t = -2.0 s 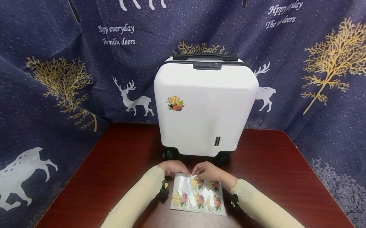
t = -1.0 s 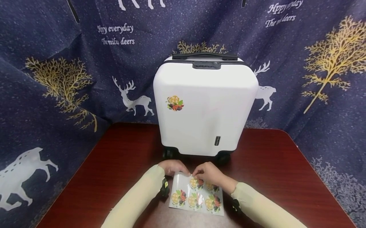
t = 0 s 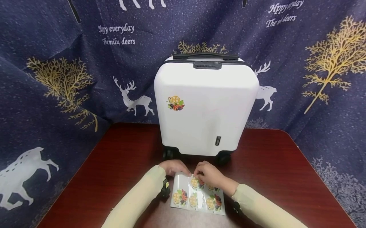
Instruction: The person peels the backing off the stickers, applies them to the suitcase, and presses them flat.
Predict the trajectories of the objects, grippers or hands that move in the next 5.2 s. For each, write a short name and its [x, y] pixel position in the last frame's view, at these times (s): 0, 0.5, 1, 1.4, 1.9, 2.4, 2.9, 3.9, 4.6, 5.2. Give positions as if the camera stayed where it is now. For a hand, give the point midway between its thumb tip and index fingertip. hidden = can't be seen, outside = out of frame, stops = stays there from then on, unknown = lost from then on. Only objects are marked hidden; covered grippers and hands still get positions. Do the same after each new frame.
fruit sticker: [197, 183] [198, 183] [197, 183] [197, 184] [197, 184] [198, 184] [199, 184] [201, 185] [202, 184] [202, 171]
right hand: [195, 178] [195, 178] [195, 179] [196, 180] [197, 181] [198, 181] [198, 182] [199, 182] [202, 179] [204, 167]

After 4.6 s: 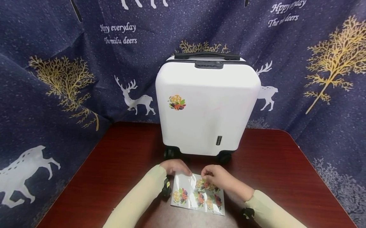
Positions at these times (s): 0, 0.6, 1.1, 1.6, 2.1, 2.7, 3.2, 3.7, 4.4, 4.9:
fruit sticker: [202, 184] [203, 171] [203, 157] [206, 150] [207, 145] [207, 135] [206, 128] [207, 121] [206, 112] [206, 109]
right hand: [202, 178] [205, 167] [208, 156] [212, 149] [213, 144] [214, 133] [214, 127] [215, 120] [214, 111] [213, 107]

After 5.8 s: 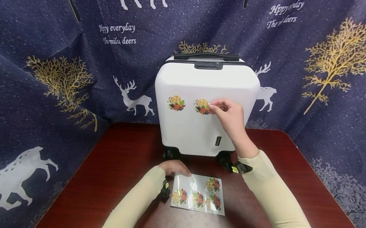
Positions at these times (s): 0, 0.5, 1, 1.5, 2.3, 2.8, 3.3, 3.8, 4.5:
right hand: [210, 105] [210, 103] [210, 103] [210, 103] [213, 103] [212, 107] [211, 111] [210, 115] [209, 126]

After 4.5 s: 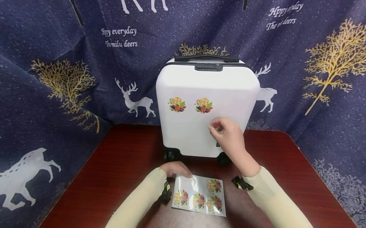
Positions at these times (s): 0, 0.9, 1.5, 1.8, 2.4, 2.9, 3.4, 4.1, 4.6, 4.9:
left hand: [190, 179] [191, 179] [191, 179] [190, 179] [191, 179] [191, 179] [191, 179] [192, 177] [201, 178] [205, 179]
right hand: [210, 127] [211, 149] [213, 167] [213, 173] [213, 181] stops

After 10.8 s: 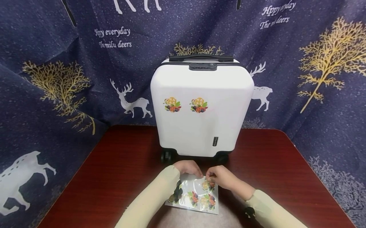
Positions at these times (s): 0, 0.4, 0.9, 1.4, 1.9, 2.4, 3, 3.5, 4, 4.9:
fruit sticker: [209, 184] [209, 185] [210, 185] [211, 185] [212, 185] [213, 185] [212, 173] [214, 154] [219, 136] [227, 116]
right hand: [207, 181] [208, 182] [211, 182] [211, 183] [211, 183] [211, 183] [215, 171] [219, 153] [224, 135] [234, 114]

